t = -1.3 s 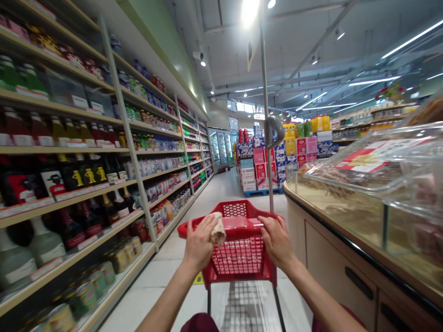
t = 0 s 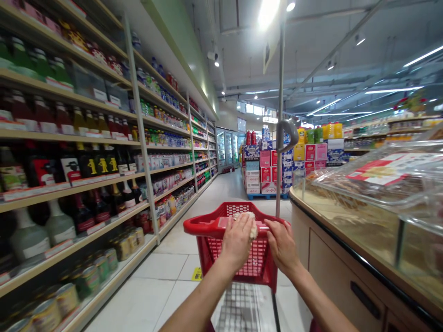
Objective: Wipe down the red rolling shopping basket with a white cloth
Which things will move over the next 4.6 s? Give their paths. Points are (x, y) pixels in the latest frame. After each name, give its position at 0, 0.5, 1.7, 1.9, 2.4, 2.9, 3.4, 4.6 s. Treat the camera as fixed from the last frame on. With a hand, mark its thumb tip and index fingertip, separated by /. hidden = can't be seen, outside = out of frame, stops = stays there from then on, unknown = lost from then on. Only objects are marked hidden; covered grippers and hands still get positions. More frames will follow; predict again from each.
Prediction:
white cloth: (251, 226) (254, 231) (224, 227) (201, 226) (230, 222) (238, 221) (258, 230) (201, 223)
left hand: (249, 238)/(252, 218) (258, 244)/(259, 221) (215, 234)/(220, 221) (207, 230)/(213, 219) (237, 226)/(241, 217) (239, 230)/(243, 218) (249, 234)/(253, 220) (206, 229)/(210, 218)
right hand: (269, 233)/(263, 221) (269, 232)/(264, 221) (271, 232)/(265, 221) (271, 233)/(265, 222) (273, 232)/(267, 220) (275, 230)/(273, 215) (272, 232)/(268, 218) (274, 233)/(267, 222)

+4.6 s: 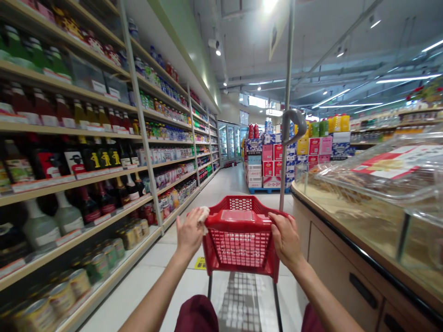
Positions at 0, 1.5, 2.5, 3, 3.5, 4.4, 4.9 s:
white cloth: (203, 215) (251, 217) (248, 221) (230, 219) (223, 218) (250, 223) (256, 222)
left hand: (207, 221)/(212, 210) (245, 221)/(249, 210) (241, 228)/(247, 214) (223, 229)/(229, 214) (219, 228)/(225, 214) (243, 230)/(248, 216) (251, 230)/(255, 215)

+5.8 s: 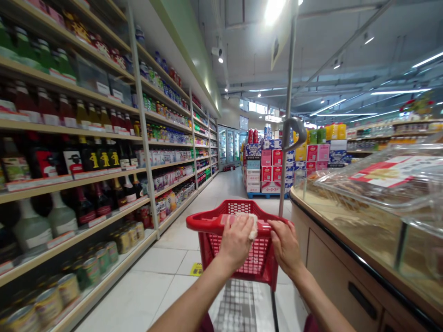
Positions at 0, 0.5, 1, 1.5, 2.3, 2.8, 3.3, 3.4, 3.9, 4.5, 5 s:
white cloth: (253, 226) (266, 228) (257, 227) (242, 228) (235, 221) (256, 218) (277, 222) (276, 220) (265, 221) (262, 217) (277, 217)
left hand: (247, 232)/(251, 219) (260, 233)/(263, 218) (250, 236)/(256, 221) (233, 234)/(239, 219) (240, 237)/(236, 211) (232, 237)/(228, 216) stops
right hand: (274, 233)/(268, 223) (274, 232)/(268, 220) (273, 232)/(267, 221) (275, 233)/(268, 222) (242, 223)/(237, 213) (263, 223)/(255, 215) (272, 212)/(268, 214) (275, 213)/(271, 215) (269, 219)/(263, 216) (268, 219)/(261, 214) (275, 212)/(271, 213)

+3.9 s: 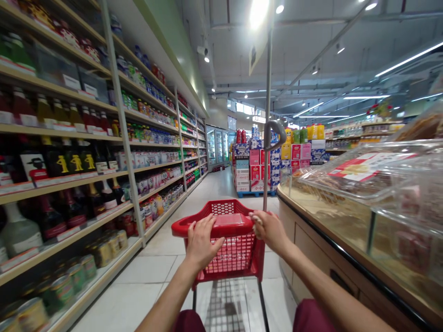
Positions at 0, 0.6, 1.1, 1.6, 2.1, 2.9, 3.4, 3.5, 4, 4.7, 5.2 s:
white cloth: (254, 219) (252, 216) (266, 215) (273, 213) (265, 218) (268, 218) (251, 213) (268, 214) (269, 212) (248, 216) (249, 216)
right hand: (258, 217)/(252, 215) (257, 218)/(250, 213) (264, 210)/(260, 211) (271, 211)/(268, 208) (265, 215)/(260, 209) (266, 214)/(261, 206) (259, 226)/(251, 215) (270, 220)/(262, 212) (269, 210)/(264, 207) (254, 226)/(246, 217) (255, 225)/(248, 215)

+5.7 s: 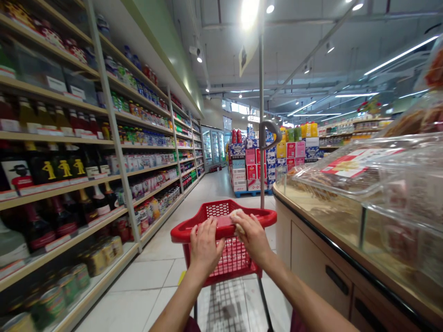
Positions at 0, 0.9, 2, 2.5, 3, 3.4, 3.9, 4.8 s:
white cloth: (235, 216) (247, 218) (254, 219) (252, 219) (249, 219) stops
left hand: (220, 238)/(218, 221) (220, 238)/(219, 220) (220, 240)/(218, 222) (219, 240)/(217, 222) (215, 243)/(214, 223) stops
right hand: (240, 228)/(232, 219) (253, 219)/(247, 213) (255, 221)/(249, 214) (255, 222)/(249, 215) (252, 226)/(246, 217) stops

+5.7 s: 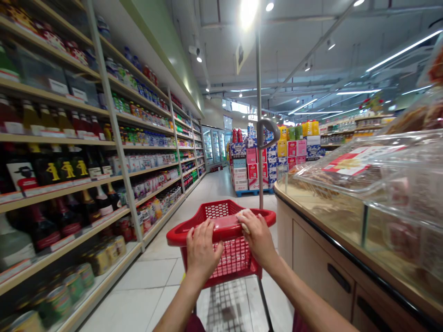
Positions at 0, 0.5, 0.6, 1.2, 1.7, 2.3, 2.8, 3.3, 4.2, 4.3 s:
red rolling shopping basket: (221, 245) (223, 245) (223, 244) (226, 244) (228, 243) (229, 243) (233, 237) (235, 239) (236, 232) (236, 234)
white cloth: (242, 216) (239, 215) (254, 217) (238, 216) (239, 217) (247, 214) (240, 209) (250, 212) (261, 212) (266, 211)
left hand: (217, 240)/(215, 222) (219, 240)/(217, 222) (220, 240)/(218, 222) (225, 239)/(222, 220) (226, 238)/(223, 219) (225, 238)/(223, 219) (220, 229)/(218, 221) (225, 230)/(217, 231) (248, 236)/(242, 227) (252, 237)/(245, 229)
right hand: (249, 223)/(241, 216) (245, 226)/(238, 217) (253, 221)/(247, 211) (242, 228)/(236, 217) (245, 228)/(237, 218) (250, 222)/(244, 211) (244, 213)/(237, 206) (247, 212)/(241, 204) (266, 215)/(258, 209) (273, 211)/(265, 205)

